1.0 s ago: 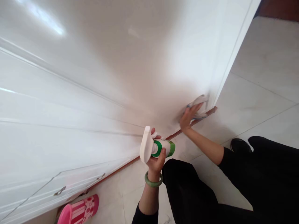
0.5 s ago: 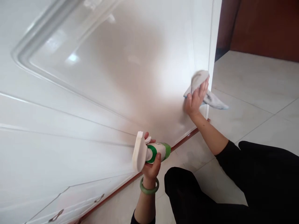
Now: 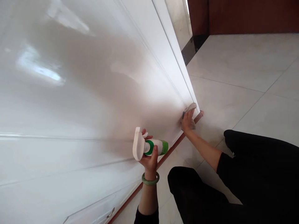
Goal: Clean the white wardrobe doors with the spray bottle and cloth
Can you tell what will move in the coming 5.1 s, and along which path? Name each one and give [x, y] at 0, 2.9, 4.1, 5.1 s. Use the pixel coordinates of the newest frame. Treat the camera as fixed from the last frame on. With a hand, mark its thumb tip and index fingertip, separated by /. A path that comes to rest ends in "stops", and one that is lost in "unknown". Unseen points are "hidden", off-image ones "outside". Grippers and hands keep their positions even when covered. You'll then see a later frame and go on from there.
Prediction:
white and green spray bottle: [150, 147] [163, 136] [138, 156] [113, 186]
gray cloth with blue trim: [190, 114] [181, 85] [239, 80] [139, 31]
left hand: [155, 143]/[148, 136] [169, 134]/[162, 126] [143, 154]/[135, 143] [120, 180]/[107, 169]
right hand: [181, 110]/[185, 105] [169, 94]/[171, 87] [235, 47]/[236, 55] [118, 29]/[124, 23]

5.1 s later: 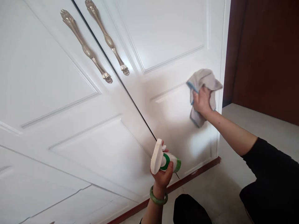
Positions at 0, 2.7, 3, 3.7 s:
white and green spray bottle: [164, 161] [169, 171] [169, 171] [161, 169]
gray cloth with blue trim: [204, 92] hidden [224, 69] [155, 98]
left hand: [170, 159]/[164, 148] [173, 169]/[168, 159] [173, 169]/[166, 159] [164, 167]/[157, 157]

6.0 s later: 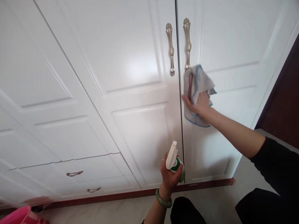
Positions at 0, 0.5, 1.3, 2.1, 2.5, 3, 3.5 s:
white and green spray bottle: [175, 162] [177, 162] [172, 160] [187, 156] [196, 155] [205, 151] [215, 148]
gray cloth with blue trim: [199, 93] [200, 99] [203, 84] [200, 92] [223, 63] [208, 76] [257, 16]
left hand: [180, 164]/[174, 152] [184, 163]/[178, 152] [177, 160]/[172, 150] [193, 158]/[188, 145] [201, 154]/[194, 143] [212, 150]/[205, 143] [222, 147]/[215, 141]
right hand: [182, 96]/[189, 86] [181, 99]/[190, 80] [182, 88]/[191, 71] [182, 94]/[189, 82] [209, 62]/[213, 54] [193, 81]/[194, 69] [230, 25]/outside

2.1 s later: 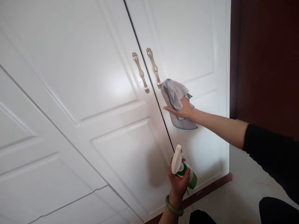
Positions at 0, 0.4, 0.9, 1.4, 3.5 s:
white and green spray bottle: [182, 167] [189, 163] [196, 156] [205, 150] [186, 179]
gray cloth with blue trim: [178, 101] [189, 75] [181, 87] [202, 41] [166, 91]
left hand: [187, 167]/[180, 154] [194, 161]/[186, 151] [202, 154]/[194, 148] [210, 148]/[203, 143] [190, 175]/[182, 169]
right hand: [163, 106]/[167, 94] [178, 76]/[180, 69] [169, 94]/[168, 83] [185, 49]/[188, 28] [159, 100]/[158, 97]

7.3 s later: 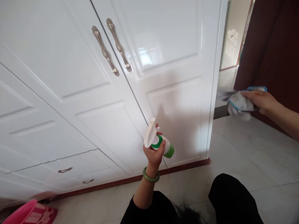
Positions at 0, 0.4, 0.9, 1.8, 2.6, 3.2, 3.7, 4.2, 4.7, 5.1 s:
white and green spray bottle: [157, 141] [151, 147] [152, 144] [161, 146] [140, 154] [114, 164] [105, 172] [111, 167] [109, 175] [106, 170]
gray cloth with blue trim: [242, 103] [159, 101] [210, 84] [247, 119] [195, 157] [120, 89] [80, 105] [107, 97] [93, 106] [98, 68]
left hand: [164, 138]/[160, 131] [157, 144]/[153, 136] [158, 142]/[153, 133] [166, 143]/[162, 136] [146, 152]/[140, 142] [119, 161]/[116, 154] [109, 168]/[108, 160] [115, 165]/[112, 156] [112, 170]/[109, 163] [110, 166]/[110, 159]
right hand: [235, 89]/[237, 94] [152, 110]/[148, 110] [199, 89]/[197, 84] [234, 100]/[238, 103] [189, 150]/[188, 148] [121, 105]/[116, 89] [85, 116]/[73, 111] [109, 111]/[99, 98] [102, 111]/[92, 110] [93, 88]/[85, 62]

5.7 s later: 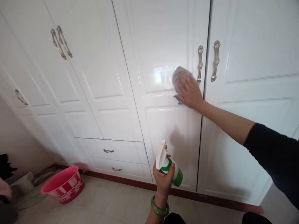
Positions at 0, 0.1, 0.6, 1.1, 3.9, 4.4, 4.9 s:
white and green spray bottle: [167, 164] [169, 162] [175, 162] [166, 163] [168, 183] [157, 189] [168, 184]
gray cloth with blue trim: [182, 83] [190, 82] [189, 79] [176, 59] [202, 102] [147, 112] [199, 159]
left hand: [173, 162]/[168, 152] [175, 160]/[170, 151] [180, 161]/[177, 155] [172, 162]/[168, 154] [174, 180]/[168, 172] [162, 183]/[155, 175] [172, 178]/[166, 171]
right hand: [174, 96]/[173, 81] [181, 95]/[185, 79] [177, 89]/[184, 73] [157, 69]/[166, 47] [192, 112]/[196, 93] [143, 121]/[137, 112] [190, 165]/[193, 164]

